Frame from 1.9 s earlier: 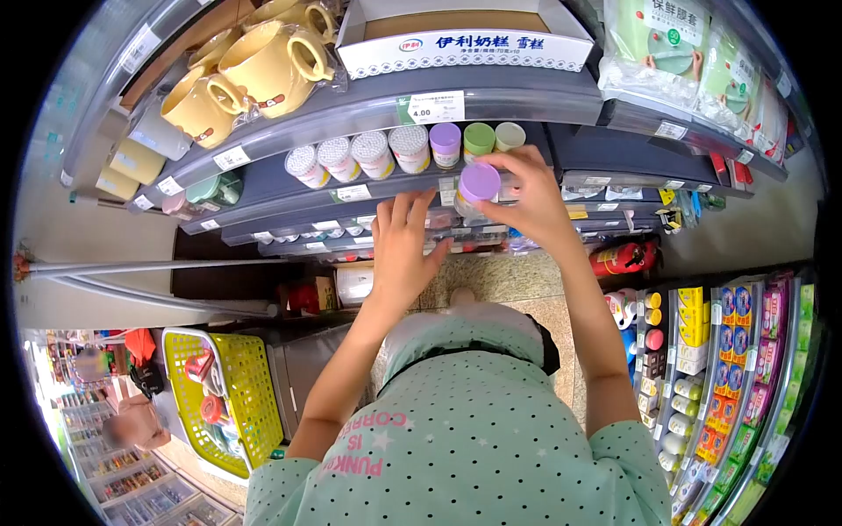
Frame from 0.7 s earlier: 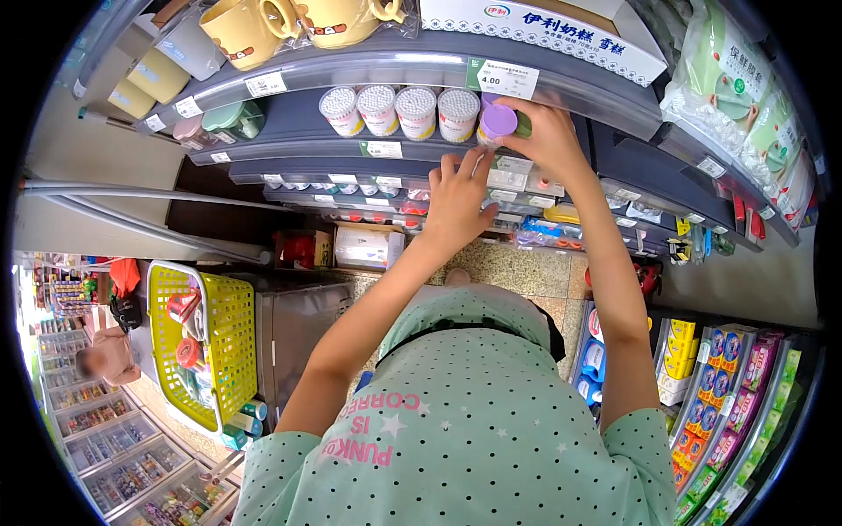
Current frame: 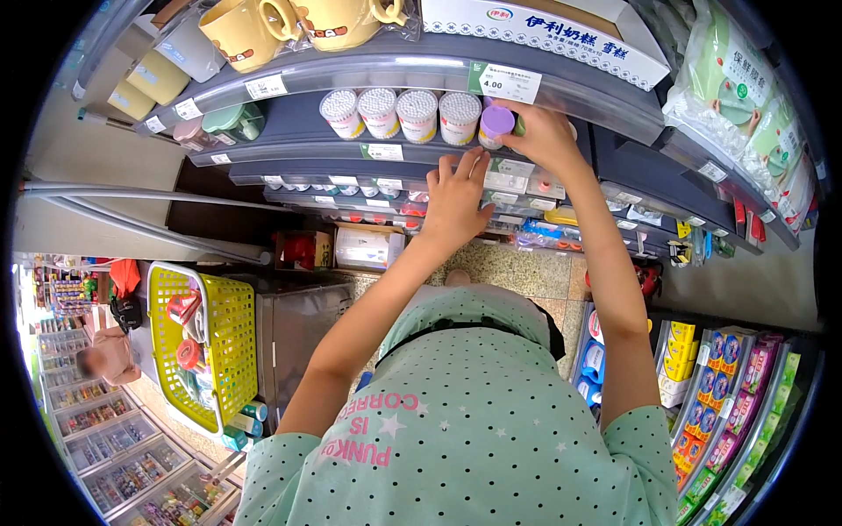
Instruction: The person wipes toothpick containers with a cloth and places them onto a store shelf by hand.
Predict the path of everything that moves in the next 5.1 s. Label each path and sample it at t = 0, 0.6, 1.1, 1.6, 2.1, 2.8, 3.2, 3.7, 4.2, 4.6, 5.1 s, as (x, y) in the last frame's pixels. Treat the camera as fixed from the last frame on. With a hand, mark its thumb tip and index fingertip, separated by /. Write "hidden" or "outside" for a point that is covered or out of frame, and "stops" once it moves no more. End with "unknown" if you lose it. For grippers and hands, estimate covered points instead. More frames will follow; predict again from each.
white cloth with red trim: (187, 310) (187, 310) (187, 310) (187, 310) (187, 310) (183, 318) (165, 325) (157, 348) (147, 358) (167, 347) (163, 336)
left hand: (484, 206)/(484, 156) (484, 210)/(484, 160) (461, 222)/(456, 166) (323, 225)/(305, 188) (205, 290)/(182, 274) (195, 328)/(186, 328) (169, 343)/(164, 338) (147, 355)/(143, 350) (136, 360)/(134, 352) (139, 364)/(136, 359) (161, 358)/(135, 349)
right hand: (496, 140)/(493, 101) (492, 131)/(500, 96) (442, 173)/(452, 137) (295, 224)/(287, 193) (201, 285)/(185, 267) (195, 321)/(173, 313) (179, 316)/(171, 306) (165, 319)/(151, 300) (160, 327)/(159, 304) (166, 327)/(165, 295) (156, 318)/(152, 272)

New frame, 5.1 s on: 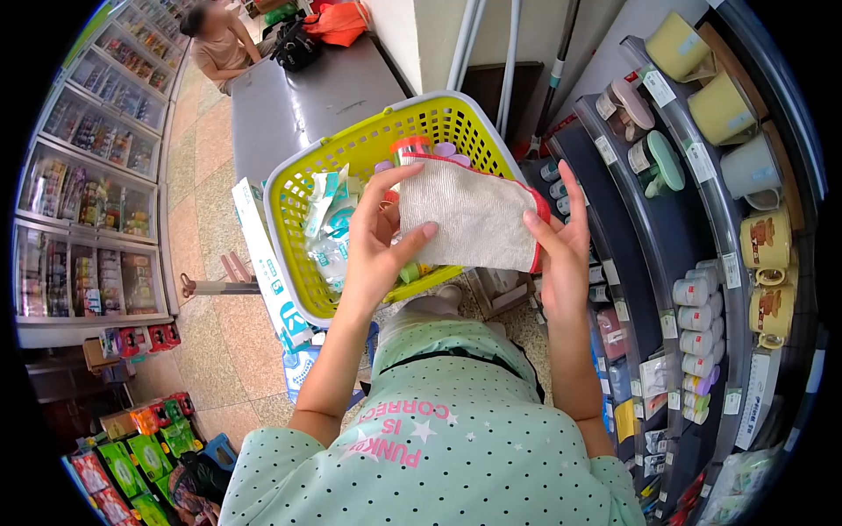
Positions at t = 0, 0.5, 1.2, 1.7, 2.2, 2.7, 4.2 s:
white cloth with red trim: (470, 216) (467, 218) (473, 253) (489, 237) (501, 211) (493, 259) (517, 262)
left hand: (436, 230)/(402, 158) (429, 243)/(441, 194) (441, 244)/(432, 221) (468, 247)/(468, 217) (505, 285)/(514, 246) (494, 261)/(484, 220) (513, 260)/(516, 222)
right hand: (522, 216)/(556, 167) (508, 246)/(520, 200) (503, 259)/(516, 237) (496, 220)/(505, 212) (504, 228)/(531, 180) (499, 250)/(506, 216) (530, 243)/(529, 222)

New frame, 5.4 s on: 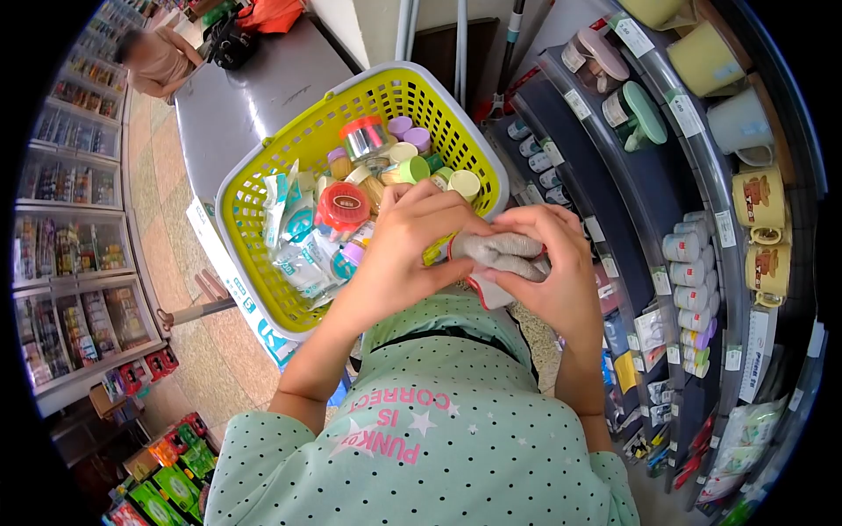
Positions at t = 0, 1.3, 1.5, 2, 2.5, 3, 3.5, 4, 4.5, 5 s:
white cloth with red trim: (497, 259) (494, 208) (524, 204) (537, 205) (540, 212) (515, 230) (498, 214) (515, 217) (490, 230) (538, 219)
green-lidded toothpick container: (407, 172) (414, 172) (414, 173) (394, 167) (397, 182) (467, 216) (470, 218) (466, 216) (470, 219) (455, 218)
left hand: (462, 270)/(479, 232) (404, 190)/(408, 156) (405, 187)/(409, 155) (401, 189)/(393, 145) (411, 204)/(393, 159) (475, 238)/(469, 191) (477, 244)/(472, 197) (480, 241)/(466, 197) (473, 248)/(465, 203) (468, 238)/(451, 197)
right hand: (489, 271)/(502, 223) (496, 211)/(514, 195) (538, 198)/(548, 183) (551, 196)/(562, 175) (551, 202)/(563, 178) (509, 234)/(499, 207) (499, 229)/(476, 205) (525, 214)/(508, 199) (487, 234)/(471, 225) (514, 223)/(530, 194)

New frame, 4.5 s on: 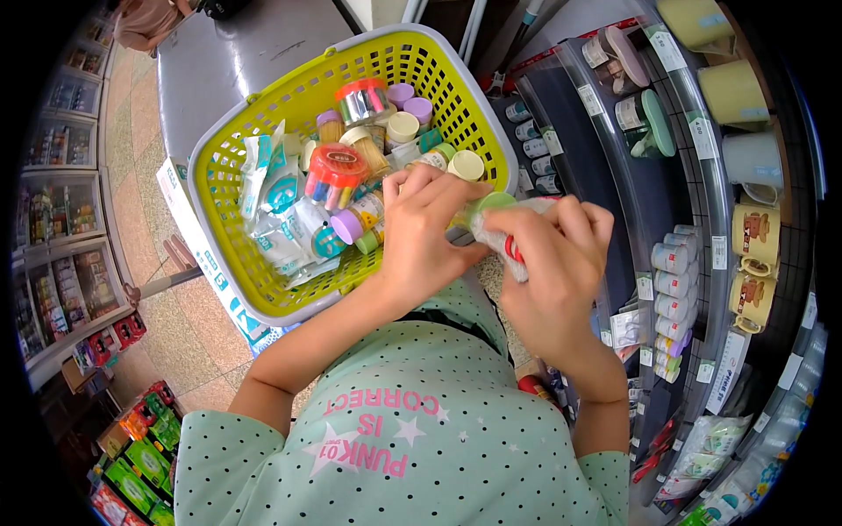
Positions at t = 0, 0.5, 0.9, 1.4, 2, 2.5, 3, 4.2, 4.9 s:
white cloth with red trim: (516, 234) (560, 225) (525, 247) (535, 248) (552, 261) (552, 283) (562, 263) (638, 274) (634, 259)
green-lidded toothpick container: (484, 212) (470, 210) (467, 209) (477, 205) (480, 202) (492, 213) (505, 216) (533, 279) (542, 269)
left hand: (480, 242)/(481, 194) (477, 232)/(466, 186) (473, 229)/(469, 184) (487, 236)/(482, 179) (485, 236)/(471, 184) (489, 242)/(471, 206) (502, 256)/(477, 199) (501, 270)/(545, 247) (509, 276)/(548, 229)
right hand: (509, 236)/(498, 227) (533, 224)/(558, 198) (511, 243)/(531, 208) (522, 239)/(554, 206) (541, 256)/(590, 223) (529, 269)/(558, 261) (538, 246)/(585, 235) (611, 300)/(633, 283) (615, 258)/(657, 244)

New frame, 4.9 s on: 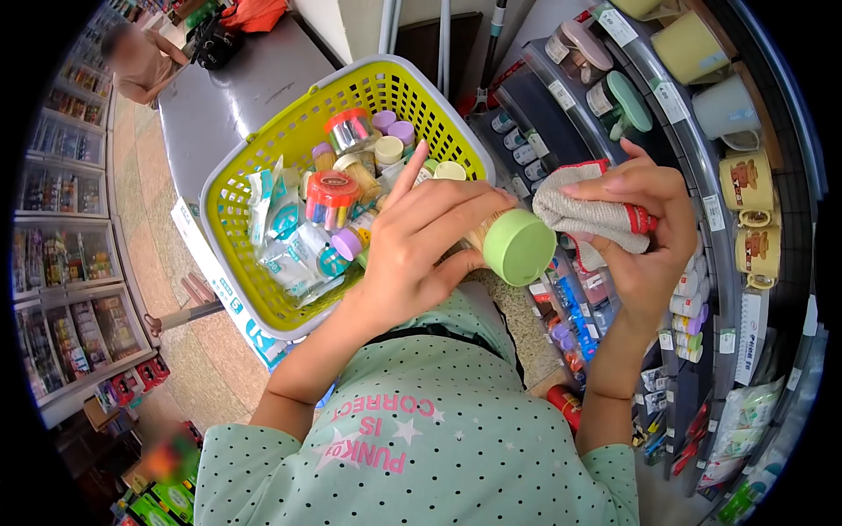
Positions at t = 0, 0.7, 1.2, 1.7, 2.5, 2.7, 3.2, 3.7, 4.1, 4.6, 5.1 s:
white cloth with red trim: (589, 210) (579, 232) (578, 214) (559, 233) (568, 230) (561, 245) (578, 245) (572, 241) (561, 251) (558, 263) (556, 245)
green-lidded toothpick container: (509, 242) (489, 174) (498, 168) (496, 157) (505, 196) (508, 195) (508, 211) (501, 221) (492, 241) (486, 268) (476, 207)
left hand: (483, 256)/(504, 202) (496, 211)/(476, 152) (505, 207)/(482, 149) (503, 197)/(481, 138) (502, 240)/(501, 171) (504, 239)/(499, 172) (496, 247)/(501, 181) (484, 257)/(494, 191) (474, 275)/(490, 213) (455, 299)/(490, 239) (479, 253)/(484, 162)
right hand: (575, 216)/(604, 187) (565, 228)/(623, 205) (554, 218)/(605, 198) (548, 242)/(542, 189) (549, 234)/(503, 221) (547, 242)/(526, 213) (548, 257)/(535, 241) (550, 259)/(527, 250) (533, 274)/(517, 276) (537, 293)/(510, 306) (547, 250)/(533, 229)

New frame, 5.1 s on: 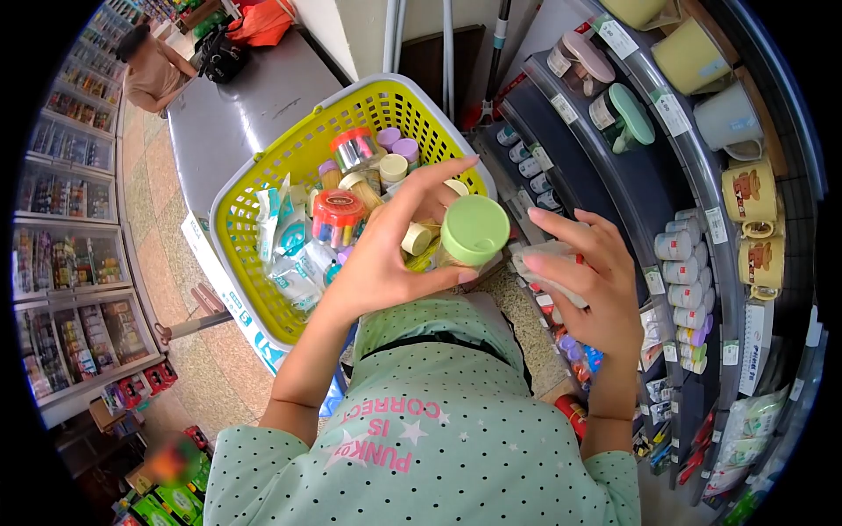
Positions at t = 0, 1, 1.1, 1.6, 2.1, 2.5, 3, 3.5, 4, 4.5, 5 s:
white cloth with red trim: (549, 270) (493, 277) (499, 271) (507, 270) (567, 211) (531, 225) (521, 209) (544, 251) (523, 231) (511, 240) (520, 238)
green-lidded toothpick container: (471, 234) (459, 186) (466, 186) (465, 199) (487, 221) (472, 212) (479, 211) (474, 205) (479, 217) (476, 227) (471, 232)
left hand: (474, 278)/(478, 190) (475, 196)/(451, 155) (480, 204)/(451, 155) (490, 235)/(439, 166) (483, 260)/(457, 170) (477, 255)/(440, 167) (478, 248)/(479, 163) (475, 243)/(454, 161) (477, 259)/(460, 179) (475, 263)/(480, 185) (472, 265)/(475, 193)
right hand: (542, 273)/(525, 256) (485, 280)/(492, 202) (489, 274)/(498, 196) (496, 269)/(495, 196) (555, 218)/(576, 159) (524, 240)/(521, 215) (509, 223)/(501, 196) (532, 260)/(546, 225) (511, 234)/(527, 204) (497, 244)/(513, 215) (505, 239)/(528, 203)

